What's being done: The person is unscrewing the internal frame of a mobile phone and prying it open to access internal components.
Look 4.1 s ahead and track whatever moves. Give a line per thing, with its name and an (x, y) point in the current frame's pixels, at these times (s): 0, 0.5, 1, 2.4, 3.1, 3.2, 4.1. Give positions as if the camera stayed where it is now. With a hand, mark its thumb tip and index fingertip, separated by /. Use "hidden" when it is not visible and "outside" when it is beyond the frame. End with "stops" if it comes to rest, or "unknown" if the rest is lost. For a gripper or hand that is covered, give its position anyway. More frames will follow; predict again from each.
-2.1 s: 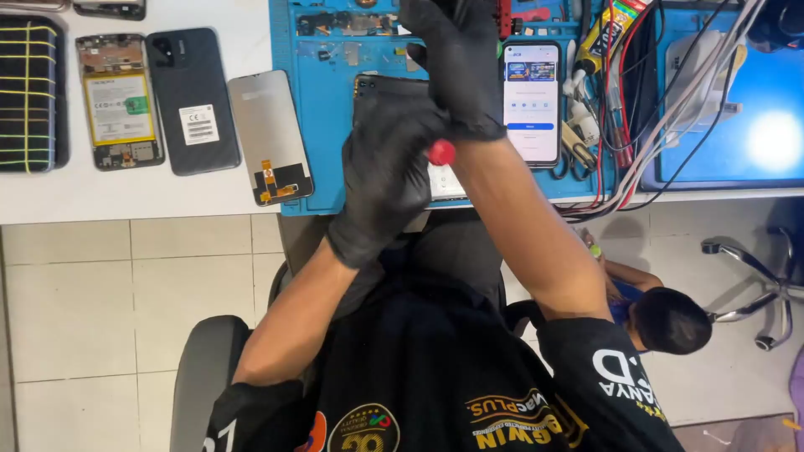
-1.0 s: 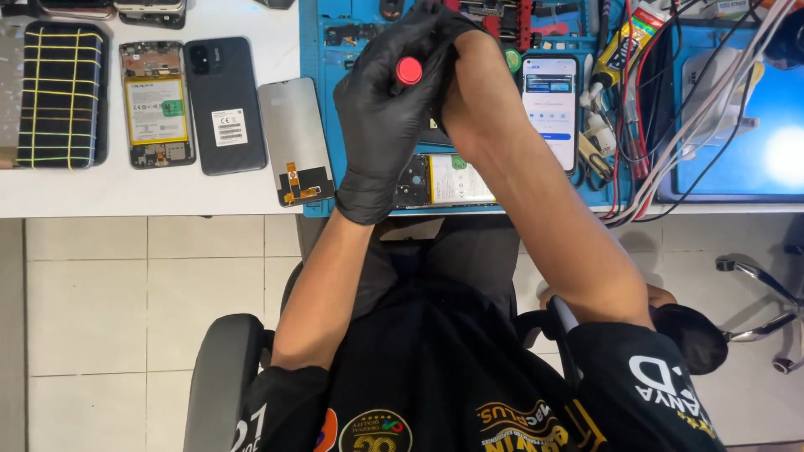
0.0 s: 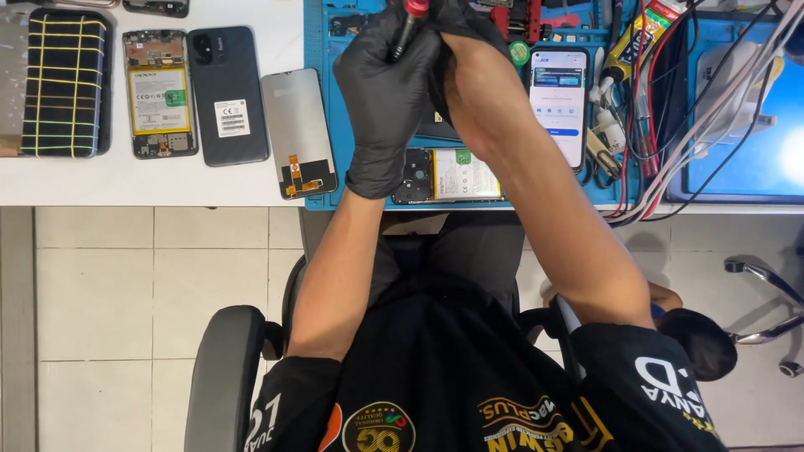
red-capped precision screwdriver: (407, 28) (434, 44) (506, 122) (344, 148) stops
yellow T-7000 glue tube: (641, 35) (641, 35) (641, 35) (618, 42) (609, 36) (609, 33) (664, 38)
left hand: (427, 30)/(418, 6) (463, 51)/(435, 13) (530, 112)/(507, 104) (293, 127)/(346, 116) (292, 128)/(344, 117) (299, 125)/(346, 113) (305, 123)/(347, 111)
right hand: (438, 19)/outside (479, 46)/(469, 3) (579, 27)/(529, 0) (555, 131)/(598, 74) (557, 125)/(602, 60) (560, 124)/(613, 53) (660, 44)/(698, 21)

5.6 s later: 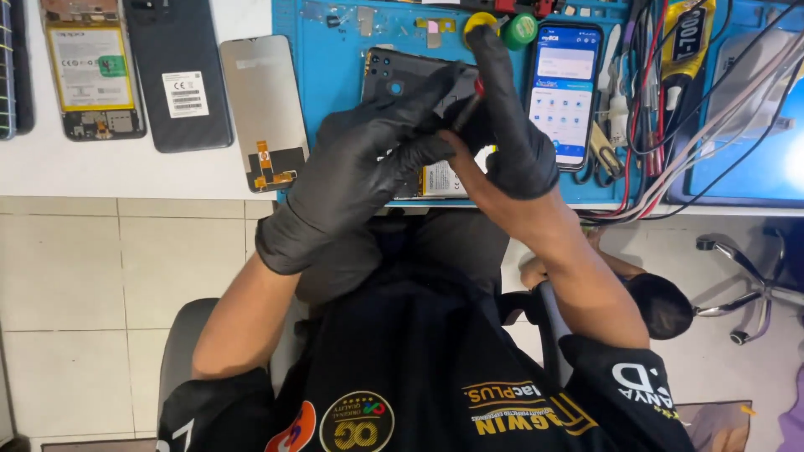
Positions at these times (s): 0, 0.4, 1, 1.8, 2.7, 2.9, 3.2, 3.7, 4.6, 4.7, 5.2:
red-capped precision screwdriver: (467, 110) (450, 89) (446, 91) hidden (399, 121) (388, 127) (400, 121) (429, 113) (432, 128) (432, 130) (624, 69)
left hand: (444, 148)/(448, 77) (360, 118)/(361, 93) (369, 129)/(370, 107) (369, 133)/(368, 109) (438, 124)/(402, 77) (438, 127)/(403, 82) (423, 133)/(401, 62) (428, 132)/(431, 110) (391, 141)/(410, 105) (402, 141)/(413, 107) (416, 101)/(429, 86)
right hand: (443, 133)/(487, 55) (429, 115)/(465, 49) (426, 119)/(459, 52) (421, 109)/(400, 85) (594, 97)/(613, 42) (571, 117)/(587, 69) (624, 101)/(646, 51) (449, 144)/(451, 53) (425, 111)/(438, 113) (443, 112)/(443, 95) (620, 77)/(610, 48)

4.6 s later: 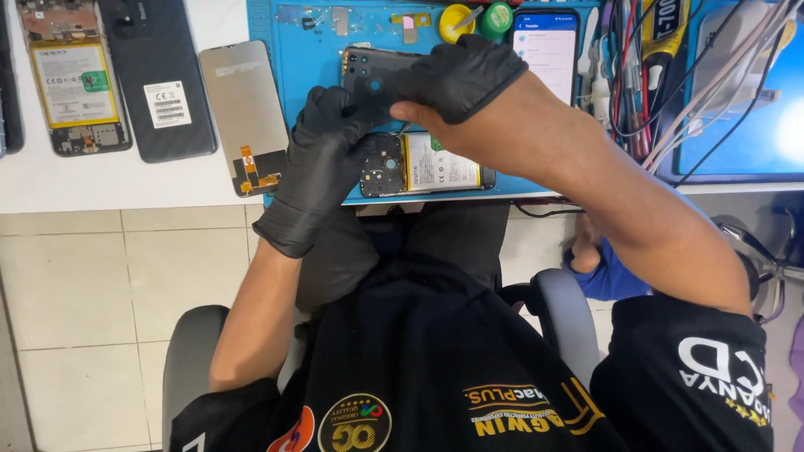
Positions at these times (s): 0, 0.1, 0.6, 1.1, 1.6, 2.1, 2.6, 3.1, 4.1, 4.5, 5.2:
red-capped precision screwdriver: (409, 122) (410, 123) (591, 50) (582, 69) (571, 39) (601, 29) (591, 29) (586, 33) (565, 84) (561, 93) (579, 87)
dark phone back cover: (400, 78) (400, 78) (414, 87) (417, 85) (414, 86) stops
left hand: (374, 138)/(390, 100) (385, 137)/(393, 102) (397, 96)/(408, 81) (375, 104)/(388, 74) (361, 121)/(368, 86) (356, 123)/(357, 92) (349, 120)/(350, 96) stops
right hand: (401, 105)/(414, 106) (419, 105)/(418, 88) (589, 58)/(575, 29) (579, 89)/(583, 39) (572, 55)/(578, 7) (601, 44)/outside (582, 46)/(585, 4) (579, 49)/(590, 6) (565, 91)/(561, 36) (561, 102)/(553, 46) (578, 98)/(578, 38)

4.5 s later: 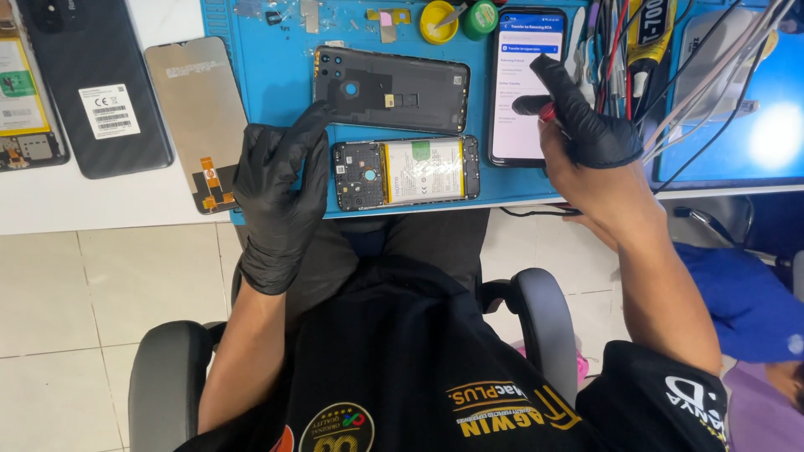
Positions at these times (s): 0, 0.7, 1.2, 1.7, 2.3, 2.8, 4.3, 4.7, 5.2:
red-capped precision screwdriver: (549, 112) (568, 107) (584, 88) (569, 75) (580, 67) (563, 68) (540, 126) (566, 128) (562, 156)
right hand: (548, 120)/(542, 62) (566, 117)/(568, 56) (585, 96)/(590, 37) (564, 86)/(579, 28) (569, 73)/(586, 9) (560, 70)/(558, 17) (532, 130)/(525, 80) (563, 133)/(556, 87) (554, 157)/(543, 116)

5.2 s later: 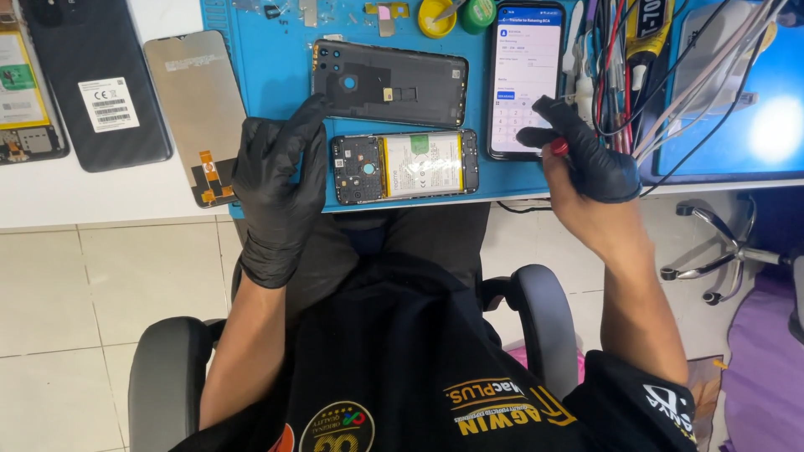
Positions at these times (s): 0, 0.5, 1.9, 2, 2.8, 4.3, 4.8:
red-capped precision screwdriver: (559, 147) (551, 147) (553, 87) (573, 83) (549, 125) (567, 144) (569, 136)
right hand: (551, 148)/(540, 107) (545, 149)/(534, 106) (556, 95)/(558, 48) (571, 85)/(569, 39) (544, 122)/(533, 83) (561, 142)/(557, 98) (558, 137)/(537, 90)

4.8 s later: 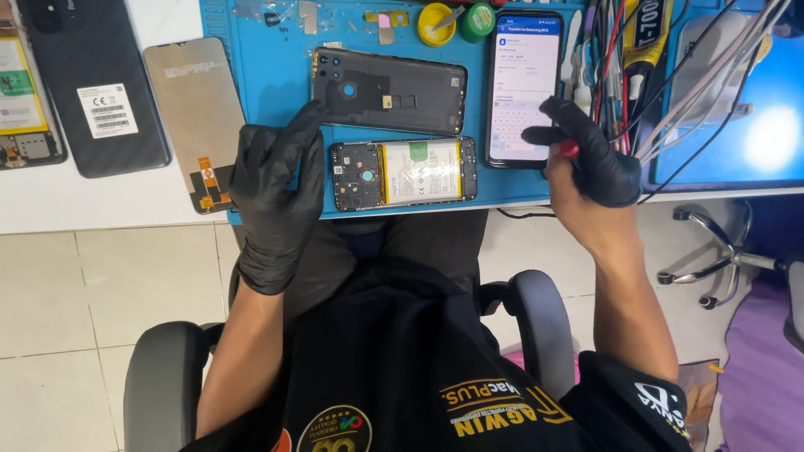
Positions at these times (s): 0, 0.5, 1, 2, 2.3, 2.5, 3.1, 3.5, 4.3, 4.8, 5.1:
red-capped precision screwdriver: (568, 148) (564, 150) (541, 137) (583, 140) (560, 156) (543, 128) (586, 132) (537, 146) (569, 184) (571, 150) (582, 142)
right hand: (557, 148)/(536, 102) (563, 151)/(544, 109) (544, 134)/(520, 82) (578, 139)/(580, 94) (557, 155)/(548, 115) (539, 128)/(529, 82) (580, 135)/(581, 86) (535, 144)/(526, 103) (574, 179)/(561, 144) (570, 149)/(563, 104) (584, 141)/(575, 91)

